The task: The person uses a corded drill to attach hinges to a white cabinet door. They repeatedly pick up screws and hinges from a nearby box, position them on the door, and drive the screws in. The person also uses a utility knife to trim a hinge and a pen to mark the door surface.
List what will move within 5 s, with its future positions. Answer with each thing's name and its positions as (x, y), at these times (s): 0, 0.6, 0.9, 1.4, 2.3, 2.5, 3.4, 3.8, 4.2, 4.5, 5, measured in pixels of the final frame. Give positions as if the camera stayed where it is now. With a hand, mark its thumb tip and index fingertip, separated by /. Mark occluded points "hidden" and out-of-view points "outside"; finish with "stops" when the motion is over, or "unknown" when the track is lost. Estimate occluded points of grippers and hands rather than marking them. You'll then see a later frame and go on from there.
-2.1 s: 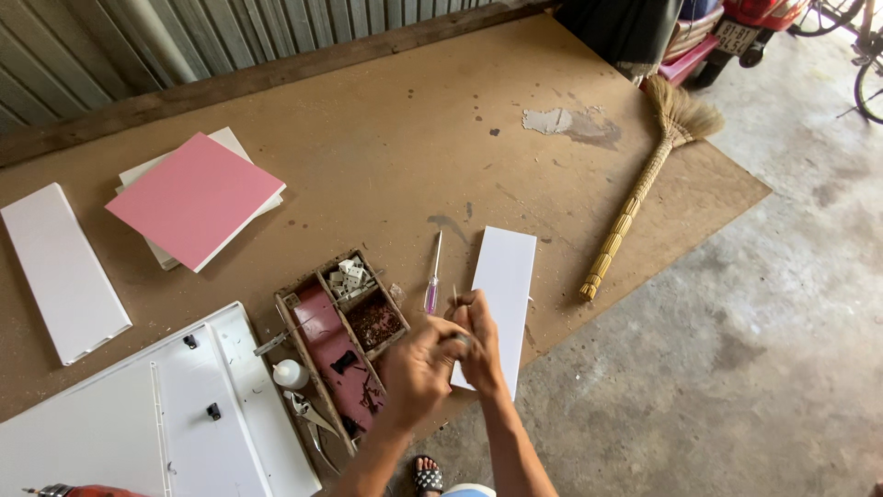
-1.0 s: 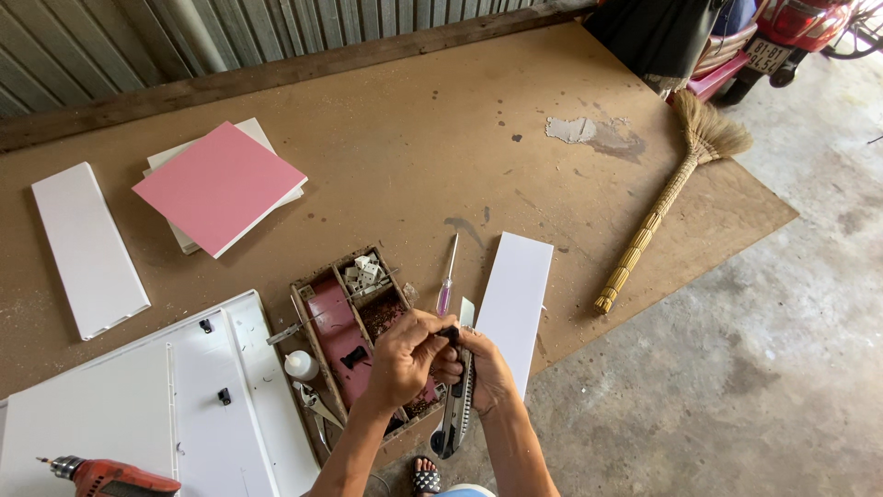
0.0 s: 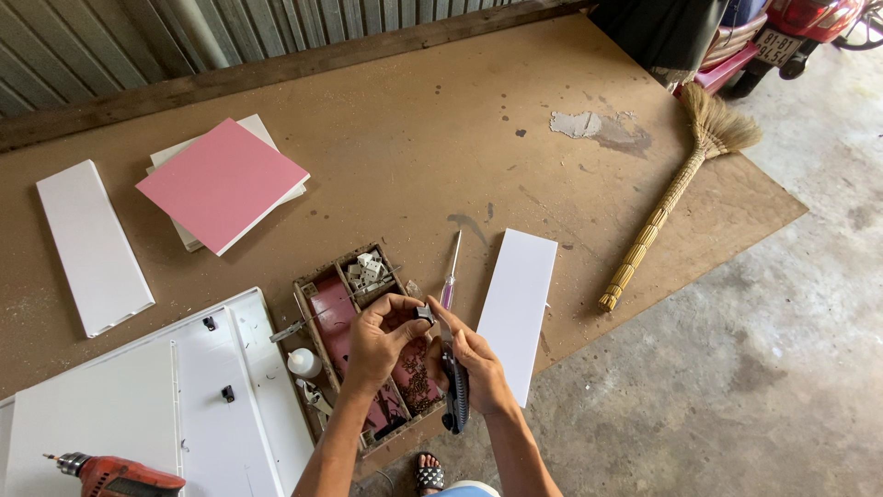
utility knife: (453, 376) (449, 374) (430, 347) (426, 321) (433, 385) (427, 390) (460, 331) (466, 320) (470, 310) stops
small black hinge: (425, 315) (420, 314) (416, 317) (420, 326) (401, 320) (359, 375) outside outside outside outside outside
red corded drill: (124, 479) (124, 479) (124, 479) (124, 479) (124, 479) (124, 479) (124, 479) (124, 479) (124, 479) outside outside
left hand: (428, 328)/(425, 316) (425, 325)/(420, 315) (418, 330)/(418, 320) (425, 338)/(424, 326) (404, 332)/(403, 328) (406, 338)/(407, 334) outside outside outside unknown
right hand: (457, 339)/(430, 303) (442, 344)/(423, 306) (431, 345)/(416, 316) (434, 331)/(424, 331) (419, 341)/(409, 320) (415, 342)/(398, 326) (463, 308)/(475, 310) (459, 298)/(466, 281) outside/(244, 483) outside outside

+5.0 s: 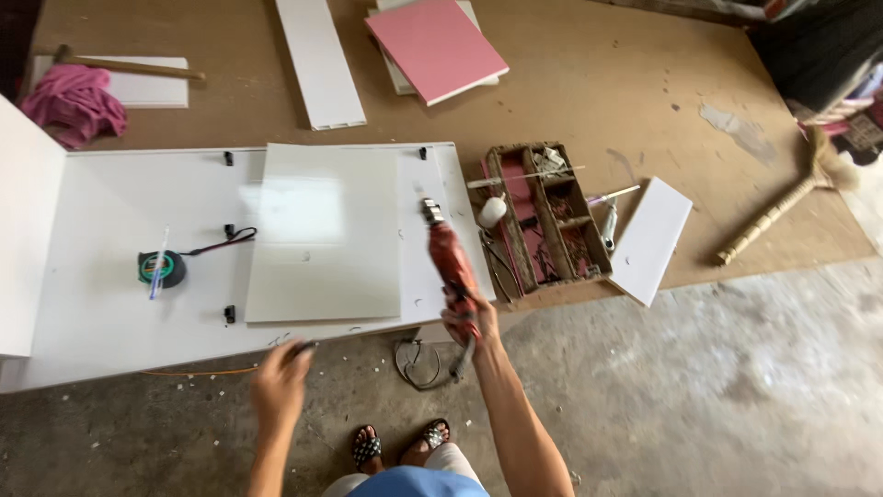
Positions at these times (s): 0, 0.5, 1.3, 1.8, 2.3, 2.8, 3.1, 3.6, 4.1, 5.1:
small black hinge: (306, 347) (445, 279) (455, 282) stops
red corded drill: (453, 269) (613, 387) (546, 462) (515, 407) (499, 327) (493, 299) (486, 285) (484, 281) (480, 274) (485, 258)
left hand: (310, 360)/(306, 347) (444, 288)/(450, 285) (460, 285)/(466, 283) (462, 290)/(462, 290) stops
right hand: (465, 292)/(457, 287) (611, 457)/(590, 416) outside (494, 485)/(510, 460) (481, 391)/(516, 373) (471, 356)/(510, 333) (468, 341)/(507, 317) (466, 334)/(508, 311) (465, 327)/(505, 302) (475, 315)/(498, 278)

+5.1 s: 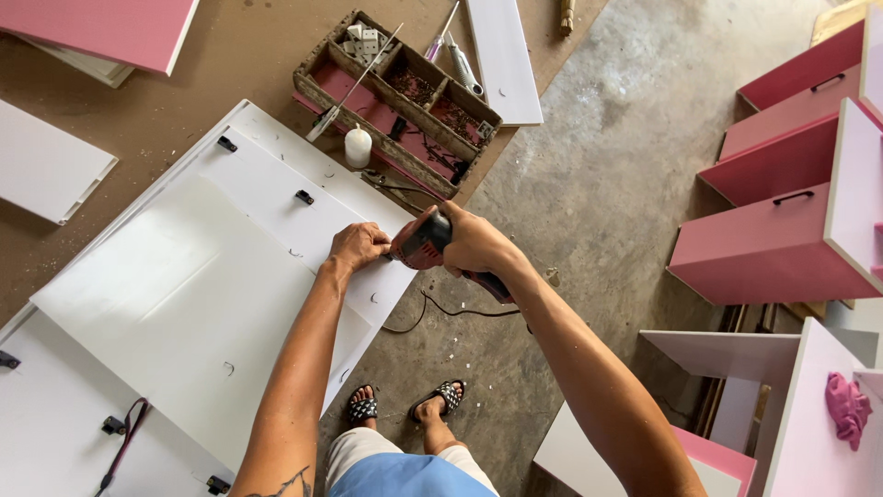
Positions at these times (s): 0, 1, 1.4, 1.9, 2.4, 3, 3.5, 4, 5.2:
red corded drill: (425, 240) (418, 234) (417, 239) (416, 241) (418, 240) (496, 221) (568, 287) (613, 253) (616, 212)
left hand: (397, 252)/(399, 253) (398, 248)/(389, 248) (398, 250)/(391, 251) (398, 253)/(396, 255) (395, 253)/(396, 255) (393, 259)/(399, 252) (389, 255)/(396, 256) (380, 257)/(393, 253) (457, 118)/(459, 123)
right hand: (451, 288)/(437, 231) (425, 272)/(430, 226) (432, 269)/(425, 227) (446, 283)/(428, 232) (448, 269)/(422, 222) (511, 279)/(522, 202) (578, 327)/(595, 288) (629, 291)/(631, 266) (634, 253)/(603, 239)

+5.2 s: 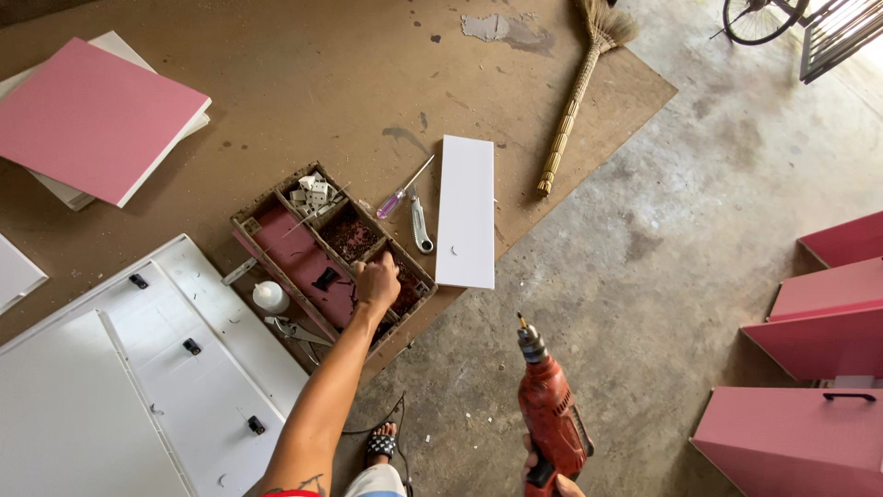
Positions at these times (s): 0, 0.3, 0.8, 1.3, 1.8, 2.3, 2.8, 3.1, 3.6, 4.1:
red corded drill: (552, 411) (529, 422) outside outside (261, 456) (255, 428) (238, 426) (239, 423) (251, 413) (247, 409)
small screw: hidden (439, 315) (354, 429) (278, 467) (188, 457) (189, 442) hidden hidden hidden hidden
left hand: (393, 270)/(393, 276) (415, 303)/(424, 304) (352, 428)/(363, 438) (267, 469)/(282, 461) (271, 414)/(278, 408) (274, 409)/(283, 402) (274, 410)/(283, 402) (271, 409)/(282, 404) (269, 413)/(280, 404) (265, 411)/(267, 421)
right hand: (557, 479)/(535, 440) (534, 496)/(535, 439) outside outside outside/(292, 445) (257, 493)/(291, 411) (238, 488)/(270, 405) (241, 484)/(273, 399) (266, 473)/(278, 388) (271, 460)/(273, 384)

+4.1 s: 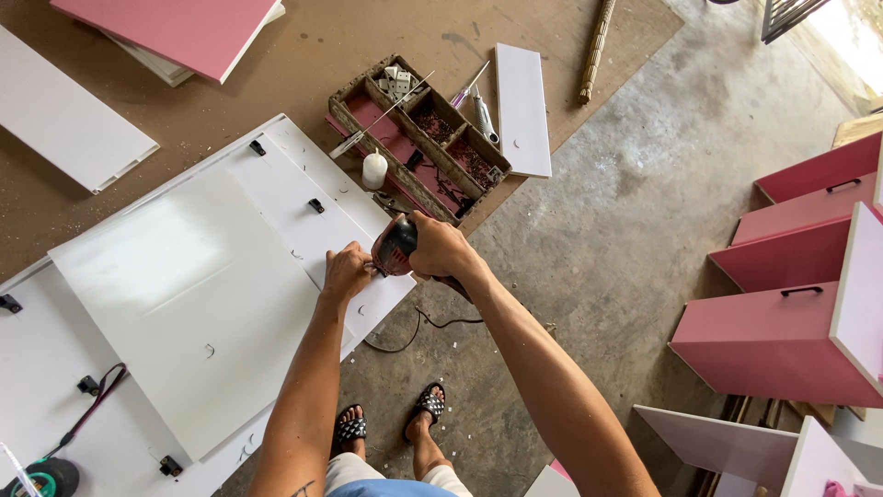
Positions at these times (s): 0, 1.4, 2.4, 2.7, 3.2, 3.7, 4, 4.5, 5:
red corded drill: (396, 246) (395, 245) (415, 228) (503, 144) (527, 96) (501, 93) (504, 100) (491, 116) (491, 116)
blue and white pen: (19, 471) (19, 471) (19, 471) (19, 471) (19, 471) (19, 471) (19, 471) (100, 476) (365, 329)
left hand: (381, 271)/(383, 278) (379, 272)/(383, 278) (381, 279)/(386, 271) (380, 284)/(383, 267) (368, 281)/(375, 279) (355, 292)/(354, 291) (91, 496)/outside (120, 478)/(106, 473) (147, 419)/(119, 409)
right hand: (425, 282)/(410, 230) (423, 281)/(407, 231) (456, 253)/(421, 207) (510, 190)/(516, 164) (528, 127)/(525, 125) (466, 119)/(469, 114) (467, 123)/(485, 107) (431, 316)/(422, 298) (352, 316)/(333, 319)

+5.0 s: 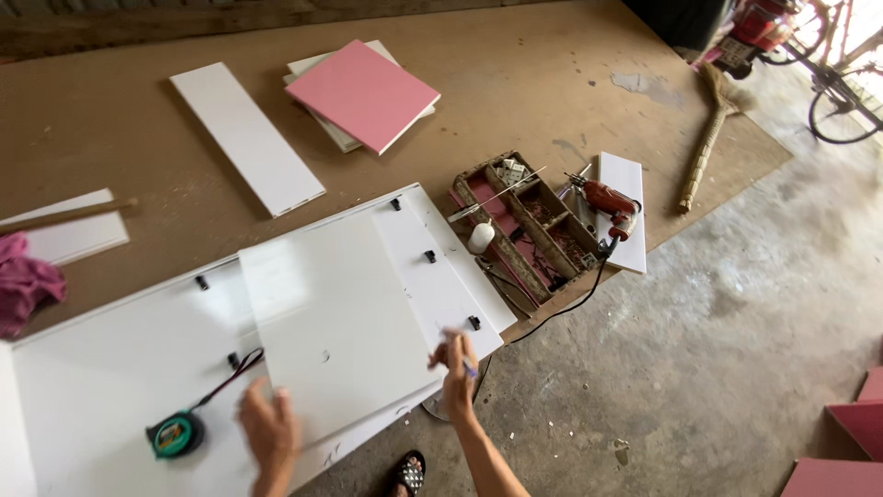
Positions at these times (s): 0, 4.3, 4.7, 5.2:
blue and white pen: (465, 363) (493, 353) stops
right hand: (457, 347)/(440, 346) (481, 344)/(477, 346) stops

